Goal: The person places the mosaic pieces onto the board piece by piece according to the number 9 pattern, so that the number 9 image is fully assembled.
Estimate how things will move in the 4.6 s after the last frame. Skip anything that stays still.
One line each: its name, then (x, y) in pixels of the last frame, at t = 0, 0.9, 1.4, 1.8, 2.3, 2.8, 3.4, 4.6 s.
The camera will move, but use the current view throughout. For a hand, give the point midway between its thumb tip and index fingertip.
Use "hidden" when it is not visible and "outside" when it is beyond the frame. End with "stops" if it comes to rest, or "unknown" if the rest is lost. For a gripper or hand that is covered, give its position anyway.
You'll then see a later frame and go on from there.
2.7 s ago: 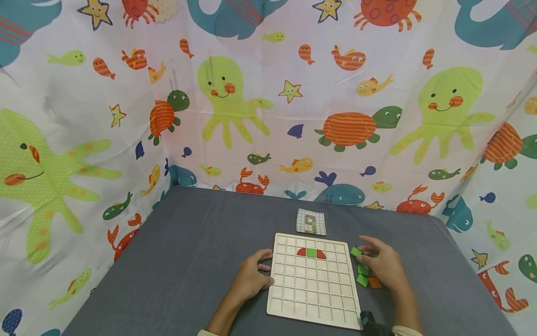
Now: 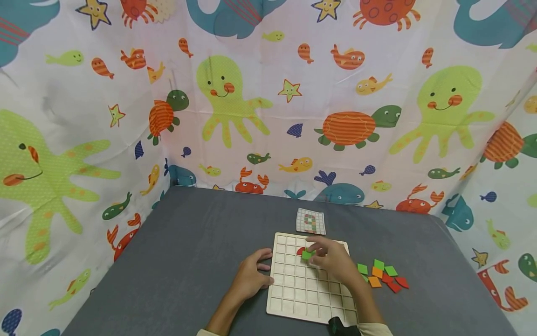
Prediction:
right hand: (309, 249) (306, 253) (305, 252) (305, 251) (306, 251) (317, 247) (336, 245) (362, 252)

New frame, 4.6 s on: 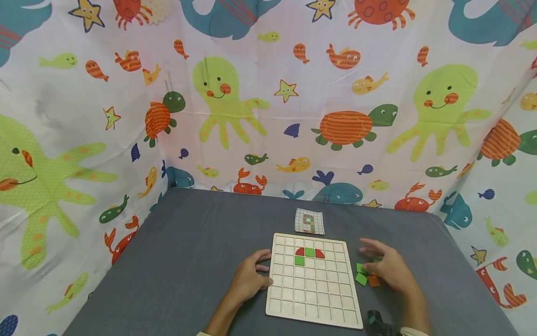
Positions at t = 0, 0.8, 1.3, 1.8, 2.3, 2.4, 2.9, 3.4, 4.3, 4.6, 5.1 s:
green square mosaic tile: (361, 268) (360, 266) (361, 264) (358, 260) (347, 258) (345, 258) (335, 257) (330, 259) (322, 263) stops
right hand: (361, 252) (361, 257) (362, 255) (362, 248) (350, 248) (347, 247) (337, 249) (331, 250) (322, 254) stops

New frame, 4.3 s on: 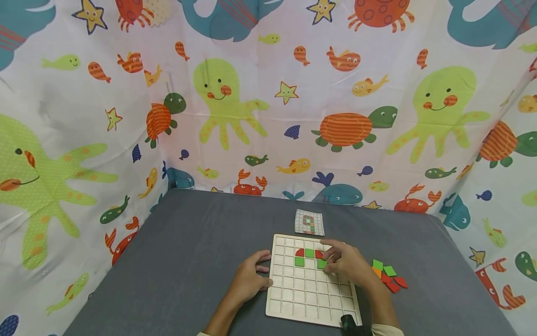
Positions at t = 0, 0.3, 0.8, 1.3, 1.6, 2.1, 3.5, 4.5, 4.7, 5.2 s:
right hand: (322, 255) (322, 255) (323, 253) (331, 251) (335, 251) (348, 249) (396, 261) (405, 270) stops

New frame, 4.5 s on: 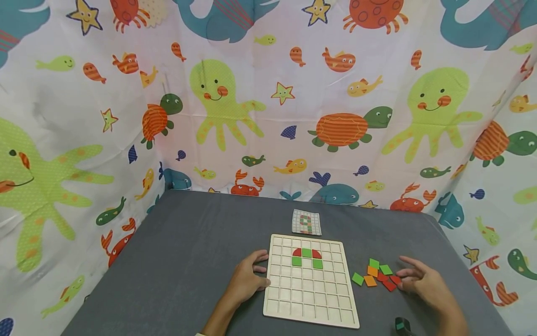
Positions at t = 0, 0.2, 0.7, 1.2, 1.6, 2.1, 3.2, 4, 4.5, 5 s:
red quarter-circle mosaic tile: (396, 280) (396, 280) (395, 278) (396, 273) (383, 263) (358, 255) (329, 252) (316, 256) (307, 262) (300, 269)
right hand: (401, 269) (399, 271) (400, 271) (399, 266) (384, 255) (359, 247) (331, 244) (317, 250) (308, 255) (300, 262)

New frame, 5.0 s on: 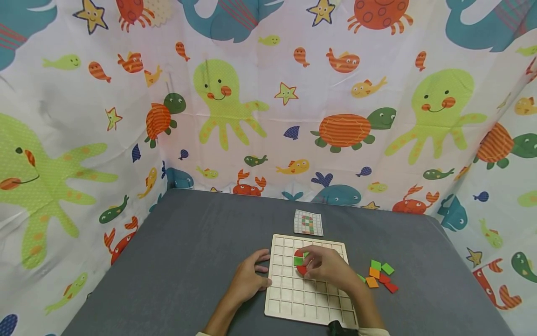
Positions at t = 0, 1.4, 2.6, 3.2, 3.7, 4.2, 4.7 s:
right hand: (302, 262) (299, 265) (339, 246) (363, 247) (378, 251) (386, 256) (389, 259)

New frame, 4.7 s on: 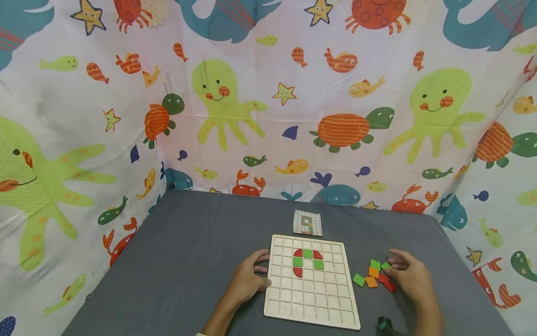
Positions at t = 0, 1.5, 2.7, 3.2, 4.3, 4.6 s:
green square mosaic tile: (386, 266) (373, 258) (333, 257) (323, 263) (311, 272) (310, 273)
right hand: (388, 259) (376, 254) (334, 251) (324, 256) (310, 265) (310, 266)

